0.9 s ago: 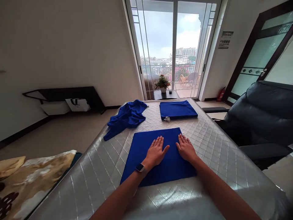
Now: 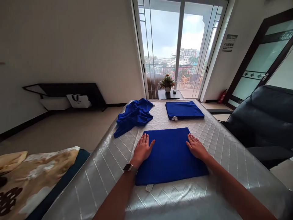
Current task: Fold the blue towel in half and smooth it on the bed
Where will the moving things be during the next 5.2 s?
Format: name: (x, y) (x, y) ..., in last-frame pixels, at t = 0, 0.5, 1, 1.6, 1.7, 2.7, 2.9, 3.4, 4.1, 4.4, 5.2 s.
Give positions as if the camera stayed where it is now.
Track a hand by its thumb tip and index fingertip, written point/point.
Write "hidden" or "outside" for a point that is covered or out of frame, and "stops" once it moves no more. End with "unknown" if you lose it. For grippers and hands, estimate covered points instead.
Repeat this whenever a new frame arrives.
left hand: (155, 141)/(148, 135) (155, 142)/(148, 135) (154, 141)/(147, 135) (163, 144)/(158, 135) (174, 147)/(170, 138) (159, 134)/(154, 130) (154, 134)/(148, 130) stops
right hand: (187, 142)/(188, 135) (183, 134)/(185, 129) stops

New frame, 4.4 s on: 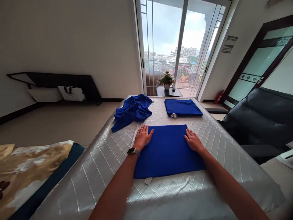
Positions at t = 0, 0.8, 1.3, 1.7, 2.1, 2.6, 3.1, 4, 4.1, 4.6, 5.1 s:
left hand: (153, 130)/(148, 125) (153, 129)/(146, 125) (191, 137)/(188, 131) (178, 138)/(174, 131) (153, 138)/(147, 131) (153, 138)/(145, 132) (154, 138)/(146, 131) (157, 136)/(151, 129) (168, 141)/(163, 132) (191, 145)/(186, 136) (156, 148)/(151, 138)

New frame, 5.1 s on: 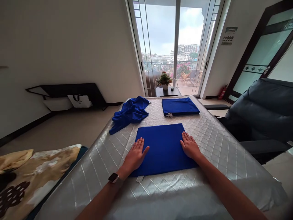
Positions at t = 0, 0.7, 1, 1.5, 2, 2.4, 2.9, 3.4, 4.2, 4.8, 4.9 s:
left hand: (149, 148)/(145, 139) (146, 149)/(142, 140) (146, 149)/(142, 140) (150, 150)/(147, 138) (190, 152)/(185, 141) (189, 152)/(184, 141) (174, 154)/(169, 142) (145, 161)/(139, 148) (145, 161)/(138, 148) (191, 161)/(185, 146) (194, 161)/(188, 147)
right hand: (181, 141)/(182, 133) (182, 144)/(183, 136) (183, 150)/(185, 141) (182, 149)/(184, 141) (184, 152)/(183, 142) (184, 152)/(184, 142) (184, 150)/(185, 141) (185, 151)/(185, 142) (184, 159)/(187, 147) (186, 160)/(186, 149) (187, 160)/(185, 149)

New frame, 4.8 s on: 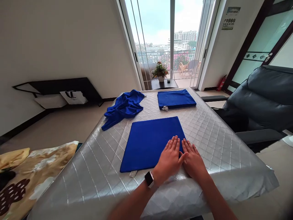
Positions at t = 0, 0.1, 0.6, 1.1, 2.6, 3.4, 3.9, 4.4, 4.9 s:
left hand: (185, 155)/(179, 140) (188, 155)/(182, 141) (157, 158)/(153, 144) (142, 160)/(135, 147) (149, 157)/(142, 143) (163, 140)/(159, 131) (142, 136)/(137, 129) (143, 136)/(138, 129) unknown
right hand: (181, 153)/(181, 142) (181, 154)/(180, 143) (180, 153)/(181, 141) (180, 153)/(182, 142) (175, 135)/(178, 127) (176, 135)/(178, 127) (177, 135)/(178, 127) (175, 131)/(178, 124) (173, 124)/(175, 118)

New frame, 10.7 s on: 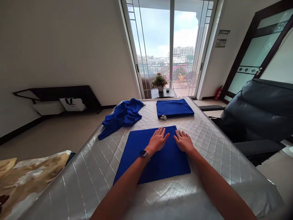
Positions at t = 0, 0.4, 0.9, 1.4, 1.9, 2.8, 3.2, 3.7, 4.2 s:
left hand: (164, 135)/(161, 128) (176, 138)/(173, 132) (139, 140)/(134, 135) (138, 140)/(133, 135) (138, 141)/(133, 135) (159, 134)/(154, 129) (181, 130)/(178, 125) (165, 132)/(161, 127) (138, 134)/(134, 130)

